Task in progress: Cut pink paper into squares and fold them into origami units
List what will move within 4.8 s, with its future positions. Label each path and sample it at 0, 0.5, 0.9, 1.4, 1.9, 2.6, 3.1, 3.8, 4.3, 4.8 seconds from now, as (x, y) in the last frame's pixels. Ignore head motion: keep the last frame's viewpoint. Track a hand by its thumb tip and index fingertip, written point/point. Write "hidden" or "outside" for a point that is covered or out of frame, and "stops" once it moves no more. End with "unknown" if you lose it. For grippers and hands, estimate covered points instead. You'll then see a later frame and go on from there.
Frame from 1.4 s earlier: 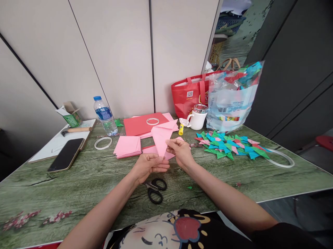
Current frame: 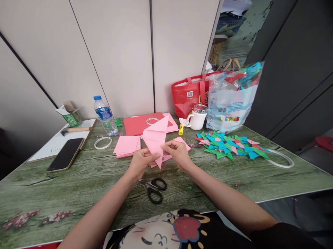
folded pink origami unit: (157, 138) (155, 138) (154, 139) (156, 139) (156, 137) (155, 140) (154, 141) (156, 138) (154, 137) (144, 134)
left hand: (161, 154)/(161, 151) (159, 154)/(159, 149) (156, 150)/(154, 147) (152, 147)/(150, 147) (149, 145)/(147, 147) (153, 149)/(156, 149) (155, 151)/(157, 151) (159, 152)/(159, 150) (158, 152)/(156, 157) (149, 144)/(148, 145)
right hand: (162, 147)/(163, 148) (161, 148)/(163, 149) (160, 149)/(162, 150) (161, 147)/(164, 148) (162, 146)/(165, 148) (162, 149)/(166, 149) (163, 148)/(166, 149) (158, 156)/(158, 145) (158, 155)/(160, 145) (160, 153)/(163, 144)

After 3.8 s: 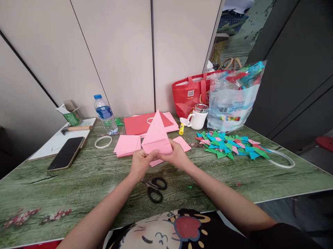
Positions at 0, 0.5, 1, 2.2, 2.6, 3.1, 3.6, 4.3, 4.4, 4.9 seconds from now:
folded pink origami unit: (157, 137) (155, 137) (144, 133) (131, 130) (141, 132) (149, 135) (156, 133) (155, 136) (156, 135) (163, 131)
left hand: (159, 152)/(160, 150) (158, 151)/(156, 156) (149, 143)/(148, 144) (140, 138)/(139, 137) (146, 141)/(146, 141) (152, 145)/(151, 146) (149, 145)/(148, 138) (149, 144)/(144, 133) (149, 145)/(144, 132) (157, 165)/(158, 159)
right hand: (158, 155)/(159, 145) (158, 155)/(160, 144) (161, 152)/(163, 144) (165, 146)/(166, 140) (162, 147)/(164, 142) (161, 150)/(162, 142) (169, 139)/(169, 136) (167, 144)/(166, 138) (168, 143)/(168, 137) (170, 144)/(168, 134)

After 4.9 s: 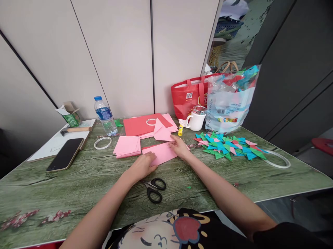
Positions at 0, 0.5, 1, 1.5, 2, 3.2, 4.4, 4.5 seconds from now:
pink paper strip: (164, 152) (163, 152) (164, 163) (157, 137) (162, 145) (167, 149) (170, 159) (170, 160)
stack of pink paper strips: (164, 153) (163, 153) (165, 167) (160, 171) stops
left hand: (156, 166)/(158, 160) (155, 162)/(156, 165) (151, 157)/(154, 160) (148, 145)/(138, 132) (157, 154)/(145, 131) (140, 139)/(152, 132) (156, 159)/(159, 158) (157, 158)/(157, 157)
right hand: (169, 145)/(167, 135) (163, 150)/(160, 145) (164, 155)/(164, 155) (168, 143)/(165, 142) (156, 158)/(154, 153) (171, 143)/(164, 142) (168, 149)/(163, 149) (165, 151)/(162, 150)

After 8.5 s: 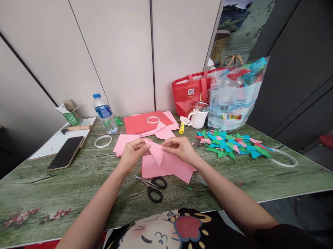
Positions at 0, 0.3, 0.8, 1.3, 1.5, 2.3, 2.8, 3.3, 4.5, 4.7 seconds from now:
left hand: (151, 146)/(153, 141) (151, 146)/(152, 142) (150, 145)/(151, 143) (148, 144)/(150, 142) (148, 144)/(149, 143) (148, 144)/(149, 144) (148, 144)/(150, 143) (147, 144)/(148, 143) (149, 146)/(150, 148) (150, 146)/(150, 148)

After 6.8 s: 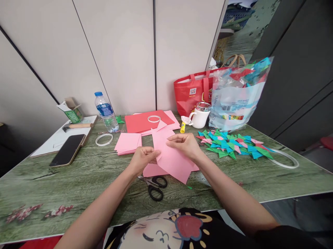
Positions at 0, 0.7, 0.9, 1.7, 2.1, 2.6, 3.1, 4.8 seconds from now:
pink paper strip: (172, 157) (170, 158) (169, 158) (170, 163) (170, 163) (170, 164) (170, 165) (164, 180)
left hand: (162, 153)/(161, 157) (161, 150)/(159, 157) (161, 150)/(158, 157) (156, 146)/(155, 153) (155, 145)/(153, 152) (152, 142)/(150, 149) (149, 140)/(147, 149) (164, 161)/(149, 166)
right hand: (167, 144)/(168, 141) (166, 144)/(166, 142) (165, 145)/(165, 143) (164, 148)/(164, 146) (163, 150)/(164, 147) (163, 151)/(163, 148) (162, 152)/(162, 150) (161, 157)/(159, 136)

